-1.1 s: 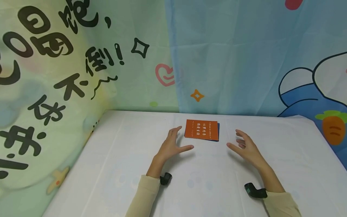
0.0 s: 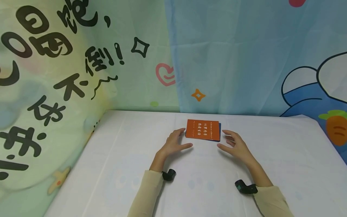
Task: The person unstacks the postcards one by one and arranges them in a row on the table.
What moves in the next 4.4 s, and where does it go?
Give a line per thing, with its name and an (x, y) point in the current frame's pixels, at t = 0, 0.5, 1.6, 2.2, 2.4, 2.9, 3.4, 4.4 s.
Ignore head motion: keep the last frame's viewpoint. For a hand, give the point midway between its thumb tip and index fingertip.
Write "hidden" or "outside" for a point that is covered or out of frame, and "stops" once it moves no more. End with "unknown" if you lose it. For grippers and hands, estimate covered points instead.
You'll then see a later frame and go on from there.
orange postcard: (203, 130) (203, 130) (202, 130) (202, 130) (203, 130) (205, 131) (210, 134) (217, 139)
left hand: (194, 135) (192, 133) (193, 133) (194, 133) (194, 133) (195, 133) (199, 134) (207, 140)
right hand: (226, 137) (224, 136) (224, 135) (224, 133) (224, 134) (227, 135) (233, 137) (241, 142)

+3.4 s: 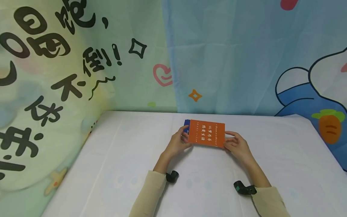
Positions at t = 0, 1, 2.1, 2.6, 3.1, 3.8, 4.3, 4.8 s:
orange postcard: (207, 134) (214, 139) (229, 146) (236, 149) (243, 152) (251, 153) (257, 154) (262, 156)
left hand: (196, 134) (204, 139) (217, 146) (223, 149) (229, 152) (236, 154) (242, 156) (247, 157)
right hand: (229, 136) (237, 141) (254, 148) (261, 152) (269, 155) (278, 156) (283, 156) (288, 159)

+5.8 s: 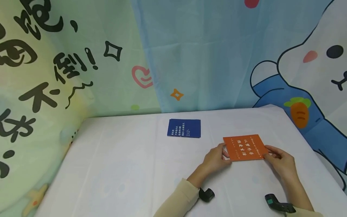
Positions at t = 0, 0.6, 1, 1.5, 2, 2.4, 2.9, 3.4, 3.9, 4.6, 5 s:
left hand: (233, 151) (232, 152) (232, 150) (229, 148) (223, 147) (215, 146) (207, 145) (196, 143) (184, 136) (176, 132) (176, 131)
right hand: (269, 148) (269, 149) (270, 148) (271, 145) (265, 139) (252, 136) (241, 136) (231, 136) (222, 136) (213, 135) (207, 135)

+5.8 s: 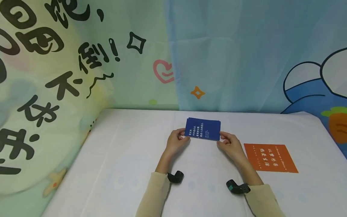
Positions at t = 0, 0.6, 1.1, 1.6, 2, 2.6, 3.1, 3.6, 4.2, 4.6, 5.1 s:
blue postcard with lines of small text: (203, 130) (203, 131) (204, 131) (203, 131) (204, 132) (205, 137) (208, 139) (211, 142) (213, 146) (216, 149) (218, 150)
left hand: (194, 132) (193, 132) (194, 133) (194, 133) (194, 134) (196, 139) (198, 141) (201, 145) (203, 148) (205, 150) (207, 152)
right hand: (224, 136) (226, 135) (226, 135) (227, 134) (226, 135) (227, 140) (229, 142) (231, 145) (235, 149) (237, 151) (240, 154)

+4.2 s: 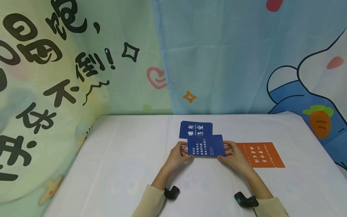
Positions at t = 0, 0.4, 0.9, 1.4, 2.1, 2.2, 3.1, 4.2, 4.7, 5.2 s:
blue postcard with lines of small text: (206, 146) (208, 149) (211, 150) (214, 152) (218, 153) stops
left hand: (196, 149) (199, 150) (201, 152) (204, 154) (208, 156) (208, 156) (207, 156) (208, 157) (207, 158) (205, 155)
right hand: (226, 148) (228, 150) (231, 153) (234, 155) (239, 155) (239, 156) (240, 157) (240, 157) (240, 156) (241, 153)

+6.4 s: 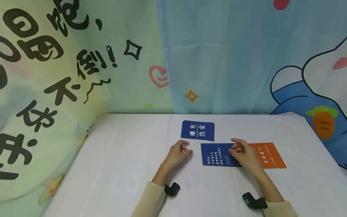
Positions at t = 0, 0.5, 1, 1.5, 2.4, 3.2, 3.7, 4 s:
left hand: (197, 146) (193, 141) (188, 137) stops
right hand: (235, 143) (231, 142) (224, 137) (218, 136) (218, 136) (218, 135) stops

